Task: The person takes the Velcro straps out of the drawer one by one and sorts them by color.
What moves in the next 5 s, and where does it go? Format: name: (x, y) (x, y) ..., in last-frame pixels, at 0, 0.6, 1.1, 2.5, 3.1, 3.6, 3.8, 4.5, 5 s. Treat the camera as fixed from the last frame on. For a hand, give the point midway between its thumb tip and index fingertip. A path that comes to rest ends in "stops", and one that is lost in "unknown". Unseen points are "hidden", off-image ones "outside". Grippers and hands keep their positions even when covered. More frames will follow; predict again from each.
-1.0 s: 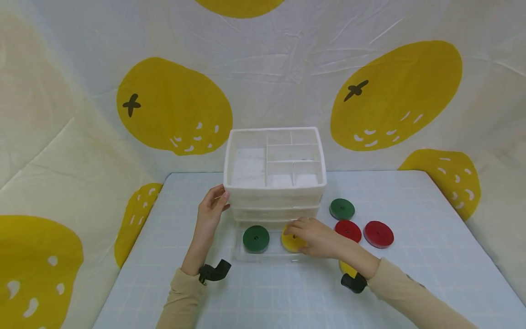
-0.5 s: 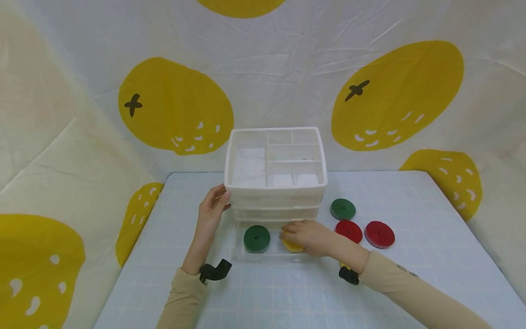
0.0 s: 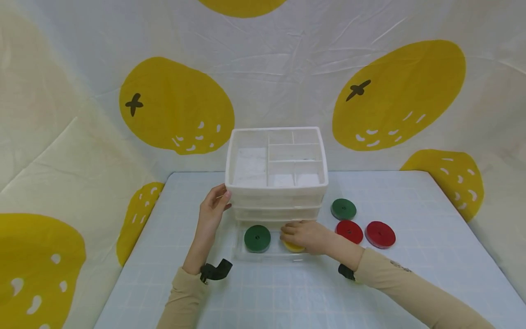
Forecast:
yellow Velcro strap roll: (296, 239) (296, 240) (292, 240) (334, 246) (363, 263) (382, 270) (387, 270) (391, 268) (392, 266)
right hand: (288, 243) (288, 245) (286, 245) (327, 251) (357, 268) (376, 276) (379, 277) (385, 273) (382, 270)

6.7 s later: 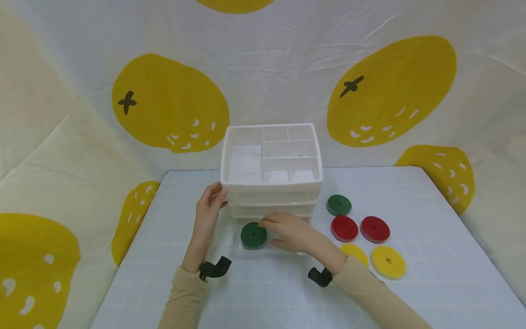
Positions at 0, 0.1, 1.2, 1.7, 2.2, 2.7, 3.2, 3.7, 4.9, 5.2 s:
green Velcro strap roll: (254, 235) (254, 235) (253, 237) (256, 237) (257, 236) (267, 232) (294, 230) (327, 225) (366, 202) (365, 202)
right hand: (265, 237) (262, 236) (247, 242) (251, 241) (252, 239) (263, 237) (291, 237) (324, 229) (365, 202) (364, 201)

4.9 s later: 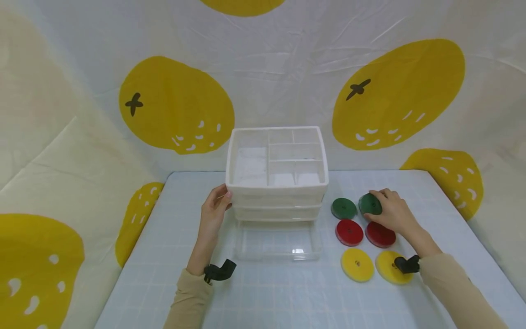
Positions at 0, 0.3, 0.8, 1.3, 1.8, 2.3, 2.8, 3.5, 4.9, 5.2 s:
right hand: (370, 206) (369, 205) (368, 207) (370, 207) (364, 213) (345, 231) (327, 248) (299, 265) (274, 256) (273, 251)

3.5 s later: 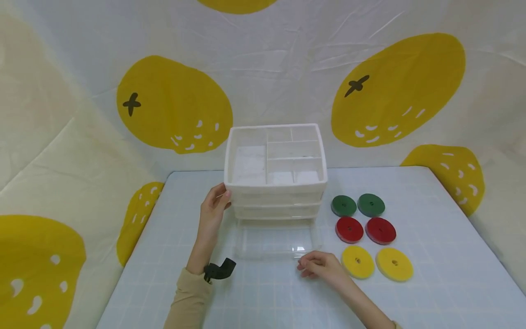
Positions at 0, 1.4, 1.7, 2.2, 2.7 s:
clear plastic drawer: (277, 239) (277, 238) (277, 235) (276, 228) (276, 222)
right hand: (299, 263) (274, 255) (273, 249) (272, 237) (273, 227)

